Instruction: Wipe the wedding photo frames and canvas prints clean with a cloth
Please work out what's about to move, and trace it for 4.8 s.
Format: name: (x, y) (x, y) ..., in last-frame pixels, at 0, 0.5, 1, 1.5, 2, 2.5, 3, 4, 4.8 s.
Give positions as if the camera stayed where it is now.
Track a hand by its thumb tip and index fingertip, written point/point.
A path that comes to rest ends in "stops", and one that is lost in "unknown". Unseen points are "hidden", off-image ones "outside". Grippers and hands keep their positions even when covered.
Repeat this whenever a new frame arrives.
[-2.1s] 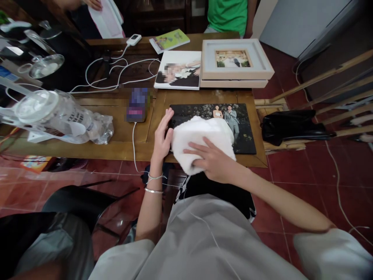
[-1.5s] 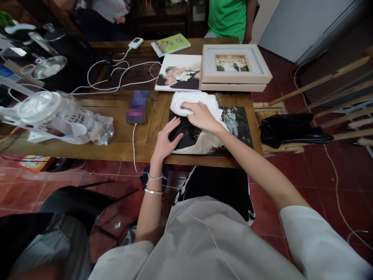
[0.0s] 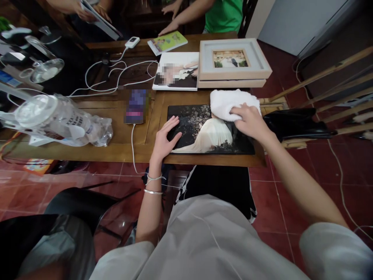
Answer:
white cloth: (234, 105) (238, 150) (229, 103) (230, 146) (222, 106) (223, 144) (218, 112) (213, 125) (213, 119)
right hand: (238, 122)/(226, 120) (249, 174)/(234, 177) (230, 121)/(217, 117) (238, 169)/(222, 170) (220, 123)/(206, 118) (226, 166)/(209, 165) (214, 130)/(199, 123) (210, 142)/(194, 139) (209, 139)/(194, 135)

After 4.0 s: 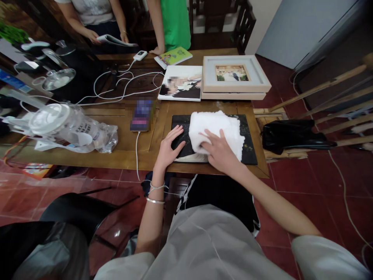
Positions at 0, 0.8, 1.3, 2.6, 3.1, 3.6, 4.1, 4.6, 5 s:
white cloth: (216, 135) (215, 129) (236, 149) (191, 116) (242, 126) (237, 135) (241, 135) (239, 130) (241, 123)
right hand: (212, 152)/(197, 147) (211, 148)/(196, 144) (245, 171)/(230, 170) (187, 126)/(173, 123) (246, 147)/(233, 143) (246, 155)/(230, 152) (246, 157)/(232, 153) (246, 149)/(232, 146) (247, 142)/(233, 138)

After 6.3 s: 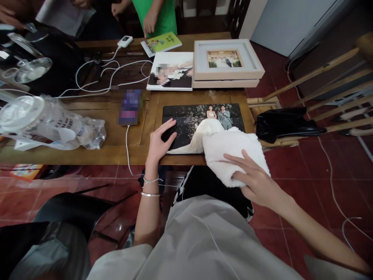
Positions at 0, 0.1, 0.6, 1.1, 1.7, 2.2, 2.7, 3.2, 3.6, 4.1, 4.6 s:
white cloth: (235, 156) (231, 150) (219, 104) (213, 139) (209, 133) (210, 116) (207, 148) (218, 115) (196, 141) (193, 112) (208, 110)
left hand: (176, 133)/(178, 122) (177, 133)/(177, 122) (176, 133)/(177, 123) (177, 132)/(178, 123) (177, 133)/(178, 123) (176, 133)/(176, 118) (174, 132)/(176, 119) (173, 130)/(175, 118) (163, 129)/(166, 112) (174, 130)/(176, 121) (174, 130)/(177, 123)
right hand: (246, 181)/(231, 184) (241, 173)/(225, 173) (218, 121)/(205, 117) (217, 159)/(200, 156) (208, 153)/(192, 150) (208, 132)/(192, 127) (210, 169)/(192, 169) (211, 131)/(198, 124) (197, 161)/(181, 162) (189, 124)/(172, 118) (207, 123)/(193, 120)

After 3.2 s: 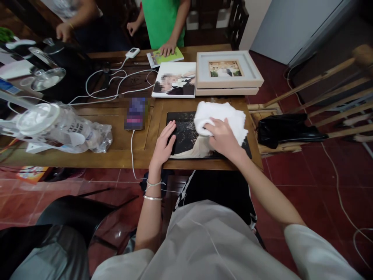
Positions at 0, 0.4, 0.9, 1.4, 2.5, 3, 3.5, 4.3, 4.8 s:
white cloth: (220, 121) (198, 146) (196, 118) (210, 117) (231, 110) (241, 148) (233, 111) (235, 132) (233, 125)
left hand: (176, 135)/(178, 123) (167, 134)/(170, 118) (178, 135)/(179, 126) stops
right hand: (213, 136)/(200, 129) (199, 165)/(184, 166) (192, 129)/(176, 123) (209, 129)/(196, 125) (239, 123)/(232, 122) (251, 172)/(240, 172) (242, 124)/(237, 124) (246, 151)/(236, 153) (239, 144)/(226, 141)

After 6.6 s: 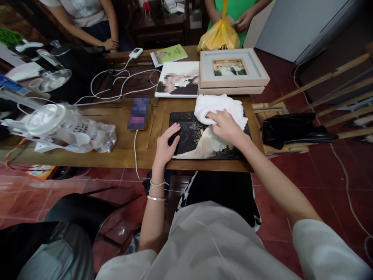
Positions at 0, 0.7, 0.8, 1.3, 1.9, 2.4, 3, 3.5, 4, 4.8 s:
white cloth: (220, 110) (216, 117) (215, 109) (215, 154) (193, 136) (213, 120) (227, 109) (240, 148) (237, 109) (235, 110)
left hand: (180, 135)/(183, 128) (180, 135)/(183, 128) (180, 135)/(183, 128) (180, 135)/(183, 128) (163, 135)/(165, 116) (181, 135)/(183, 126) stops
right hand: (215, 125)/(202, 121) (215, 133)/(201, 130) (211, 121)/(200, 119) (220, 180)/(201, 177) (191, 154)/(177, 154) (212, 134)/(197, 129) (229, 123)/(218, 121) (251, 172)/(238, 172) (244, 123)/(237, 124) (242, 123)/(234, 124)

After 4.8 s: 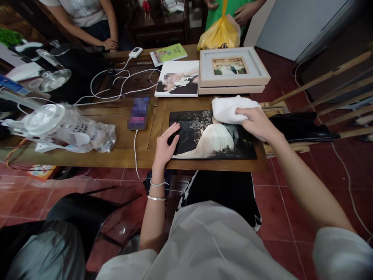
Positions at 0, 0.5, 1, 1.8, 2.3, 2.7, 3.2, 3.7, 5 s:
white cloth: (235, 110) (246, 152) (232, 110) (233, 130) (229, 134) (222, 140) (218, 125) (212, 133) (194, 137)
left hand: (180, 134)/(182, 127) (180, 134)/(183, 127) (179, 134)/(182, 127) (179, 134)/(182, 127) (179, 135)/(182, 127) (180, 134)/(183, 127) (179, 134)/(183, 127) (180, 134)/(183, 127) (164, 136)/(167, 117)
right hand: (242, 123)/(235, 123) (256, 178)/(242, 178) (238, 124)/(227, 122) (242, 148)/(227, 147) (233, 155)/(217, 151) (228, 162)/(208, 157) (216, 143)/(201, 138) (215, 151)/(197, 147) (194, 157)/(179, 157)

